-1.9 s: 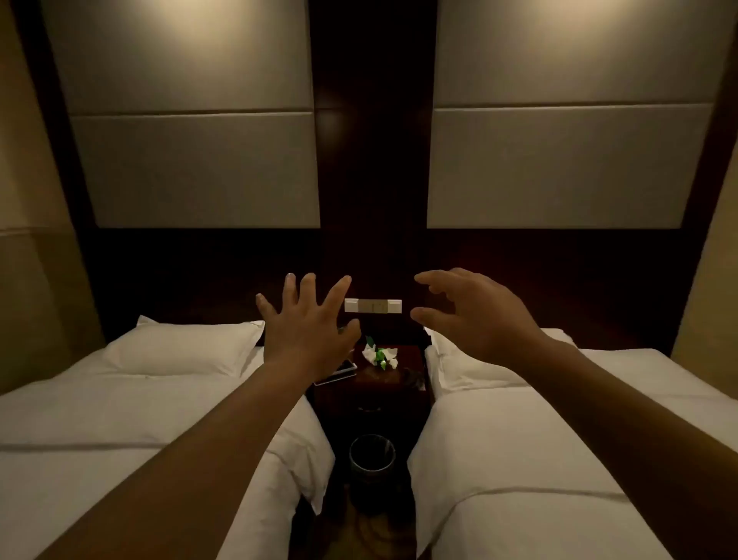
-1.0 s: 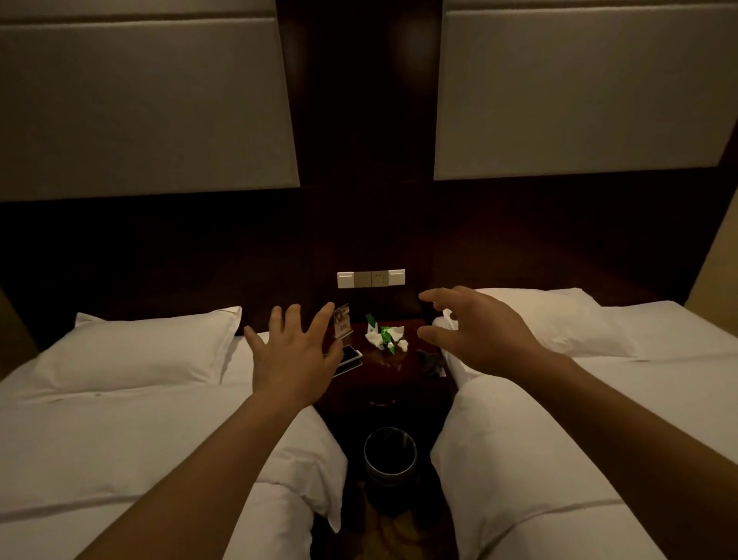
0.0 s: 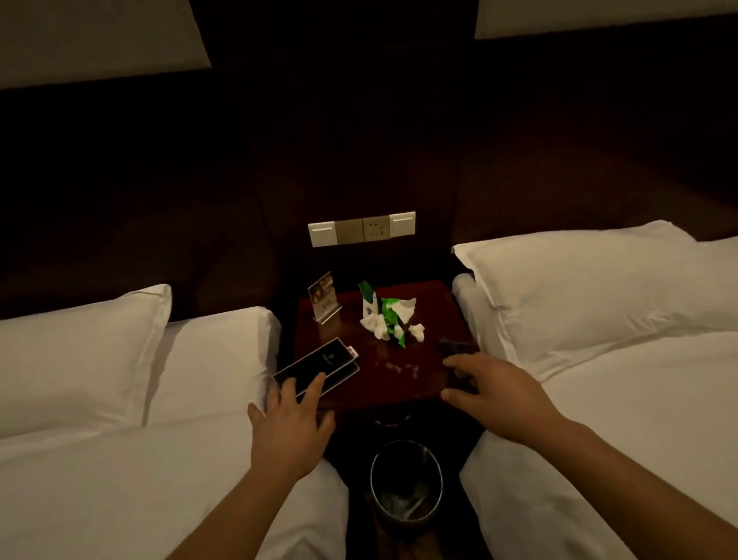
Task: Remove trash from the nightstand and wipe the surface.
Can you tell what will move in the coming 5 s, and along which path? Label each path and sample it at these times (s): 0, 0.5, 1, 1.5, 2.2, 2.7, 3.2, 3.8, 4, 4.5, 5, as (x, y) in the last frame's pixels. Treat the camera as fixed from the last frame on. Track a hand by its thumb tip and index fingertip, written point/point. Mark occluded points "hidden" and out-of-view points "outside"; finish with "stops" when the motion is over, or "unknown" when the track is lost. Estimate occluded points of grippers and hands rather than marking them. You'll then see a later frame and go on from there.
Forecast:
dark cleaning cloth: (457, 351) (457, 351) (450, 359) (410, 364) (417, 355) (403, 353) (407, 354) (405, 346) stops
small crumpled white tissue: (416, 333) (416, 333) (416, 333) (416, 333) (416, 333) (416, 333) (416, 333) (416, 333) (413, 333) (394, 404) (400, 466)
left hand: (330, 406)/(317, 367) (340, 377)/(334, 353) (347, 374)/(333, 350) (344, 374)/(332, 353) (336, 375)/(332, 349) (333, 379)/(330, 352) (333, 379)/(330, 352) (331, 382)/(329, 347) (336, 383)/(328, 348) stops
right hand: (439, 390)/(441, 355) (418, 383)/(422, 369) (448, 370)/(456, 346) (414, 376)/(418, 374) (425, 363)/(436, 351) (418, 368)/(423, 359) (436, 363)/(441, 361) (417, 340)/(425, 322) (411, 338)/(412, 322) (390, 404)/(389, 401) (405, 466)/(396, 454)

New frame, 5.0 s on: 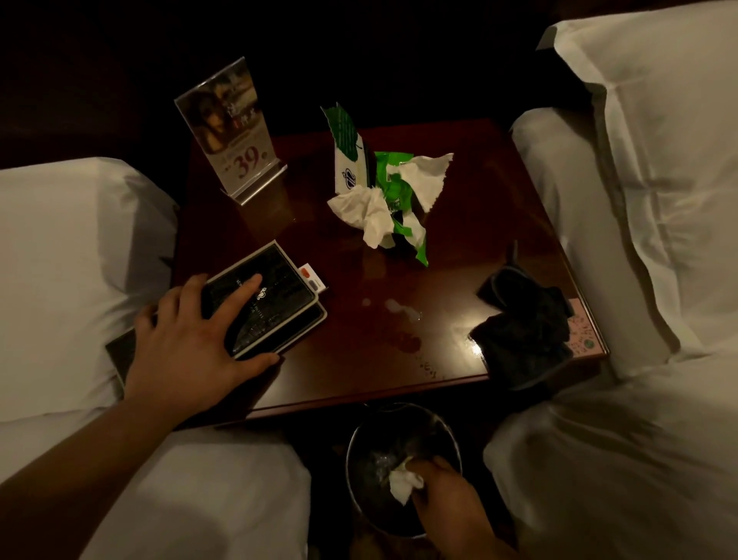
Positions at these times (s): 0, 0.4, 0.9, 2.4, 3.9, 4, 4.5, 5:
small crumpled white tissue: (404, 481) (378, 448) (378, 448) (378, 448) (378, 448) (378, 448) (378, 448) hidden
green plastic wrapper: (400, 201) (400, 201) (400, 200) (417, 460) (405, 481) stops
white tissue piece: (426, 178) (426, 178) (426, 178) (426, 178) (443, 237) (428, 321) (407, 460) (361, 449)
left hand: (276, 350)/(251, 275) (275, 350)/(251, 273) (275, 350)/(251, 274) (275, 349)/(251, 274) (278, 348)/(251, 273) (277, 349)/(245, 270) (277, 352)/(230, 267) (278, 351)/(228, 267)
right hand: (415, 486)/(396, 457) (421, 410)/(408, 390) (409, 256)/(429, 234) (426, 505)/(418, 487) (449, 251)/(440, 244) (430, 340)/(419, 317) (417, 479)/(404, 453) (413, 406)/(400, 392)

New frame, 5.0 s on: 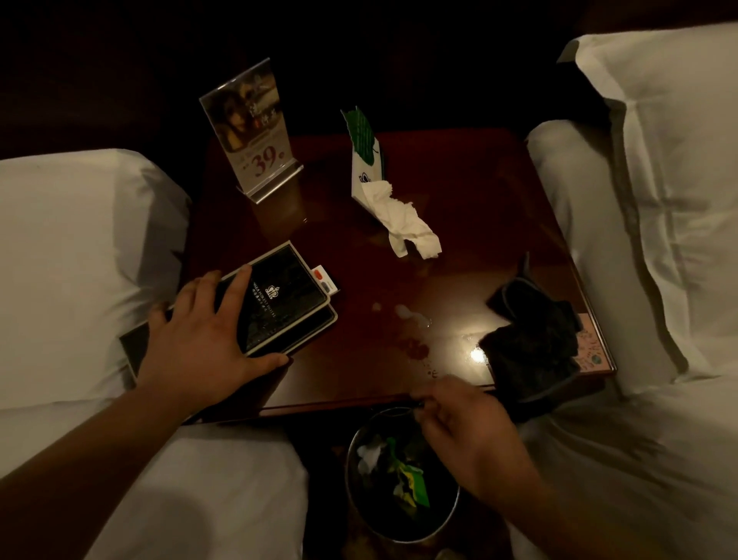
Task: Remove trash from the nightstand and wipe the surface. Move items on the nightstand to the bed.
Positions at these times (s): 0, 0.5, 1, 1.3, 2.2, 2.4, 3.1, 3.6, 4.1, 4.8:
large crumpled white tissue: (399, 219) (397, 223) (462, 268) (395, 456) (373, 452) stops
black leather folder: (231, 326) (231, 326) (231, 326) (231, 326) (231, 334) (234, 347) (184, 361) (164, 373) (124, 451) outside
white card with green leaf: (364, 150) (364, 150) (364, 150) (364, 150) (364, 150) (364, 150) (336, 148) (355, 163) (290, 215) outside
left hand: (288, 353)/(242, 266) (287, 352)/(242, 268) (288, 353)/(242, 270) (286, 353)/(242, 269) (260, 350)/(223, 271) (258, 363)/(226, 306) (192, 341)/(193, 330) (181, 359)/(145, 338) (126, 428)/(102, 418) outside
right hand: (420, 414)/(408, 399) (423, 241)/(423, 224) (470, 290)/(454, 287) (428, 475)/(408, 476) (423, 474)/(407, 457) (414, 461)/(398, 449) (371, 217)/(355, 186) (369, 186)/(373, 178) (326, 216)/(314, 198) outside

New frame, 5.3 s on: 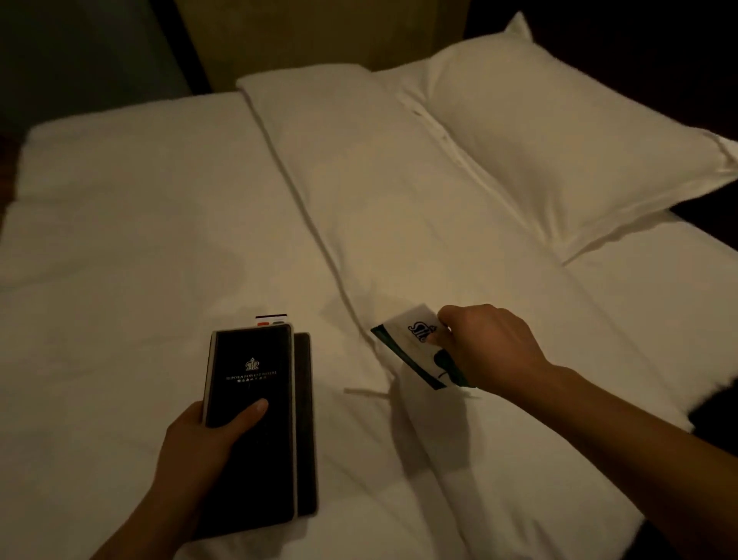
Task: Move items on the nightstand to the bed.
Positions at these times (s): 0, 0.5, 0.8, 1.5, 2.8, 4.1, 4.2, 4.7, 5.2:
black leather folder: (254, 430) (95, 390) (68, 373) (77, 379) stops
white card with green leaf: (422, 345) (263, 298) (250, 291) stops
acrylic advertising sign stand: outside outside outside outside outside outside outside outside (498, 374)
left hand: (263, 406)/(243, 408) (99, 364)/(82, 372) (81, 354)/(51, 363) (146, 352)/(112, 322) (612, 402)/(587, 344) outside outside outside (496, 388)/(513, 404)
right hand: (433, 333)/(444, 329) (266, 289)/(264, 276) (245, 295)/(239, 285) (258, 277)/(263, 270) outside outside outside outside (605, 383)/(614, 338)

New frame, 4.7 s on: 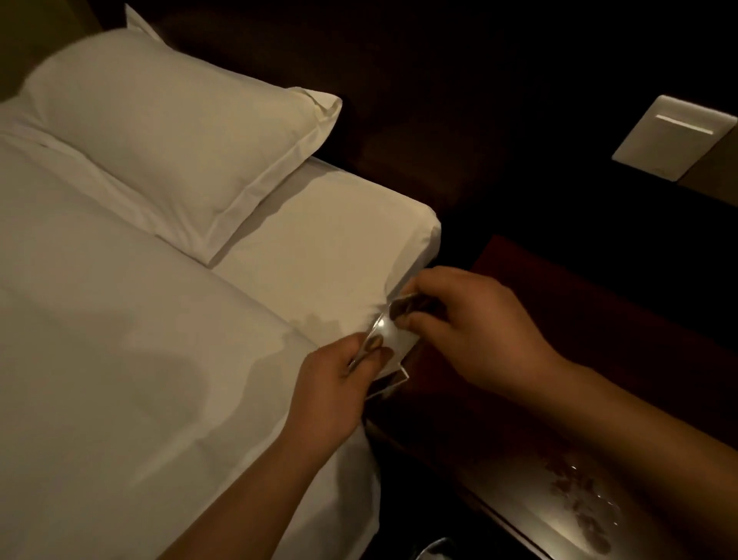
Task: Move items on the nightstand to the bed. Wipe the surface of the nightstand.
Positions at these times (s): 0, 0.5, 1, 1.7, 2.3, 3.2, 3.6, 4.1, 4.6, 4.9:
acrylic advertising sign stand: (386, 346) outside outside outside outside outside outside hidden hidden hidden
left hand: (384, 348)/(397, 350) outside outside outside outside outside outside (219, 461)/(216, 367) (419, 449)/(401, 367) (454, 455)/(432, 382)
right hand: (400, 313)/(394, 299) (75, 430)/(97, 365) outside outside outside outside (17, 478)/(52, 401) (306, 439)/(330, 372) (512, 459)/(527, 402) outside

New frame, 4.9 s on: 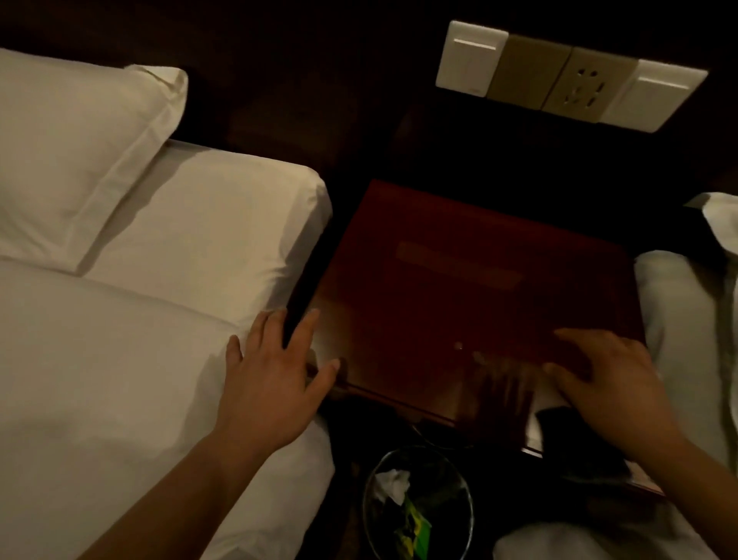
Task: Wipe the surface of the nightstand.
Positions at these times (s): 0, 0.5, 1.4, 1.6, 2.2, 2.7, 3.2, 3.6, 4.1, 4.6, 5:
dark cleaning cloth: (582, 439) (584, 399) (534, 322) (574, 287) (491, 299) (461, 311) (416, 294) (386, 255) (500, 326) (587, 313) (625, 311)
left hand: (332, 357)/(313, 310) (380, 323)/(365, 295) (379, 319)/(367, 288) (380, 318)/(366, 288) (380, 318)/(367, 286) (372, 310)/(365, 288) (368, 307)/(359, 294) (302, 298)/(310, 290) (365, 323)/(353, 292) (413, 332)/(405, 297) (412, 334)/(405, 298)
right hand: (547, 373)/(559, 337) (538, 428)/(548, 400) (486, 387)/(485, 349) (529, 314)/(549, 294) (437, 338)/(443, 314) (413, 370)/(416, 332) (378, 357)/(373, 320) (349, 279)/(363, 251) (486, 349)/(507, 334) (518, 329)/(540, 309) (568, 315)/(591, 300)

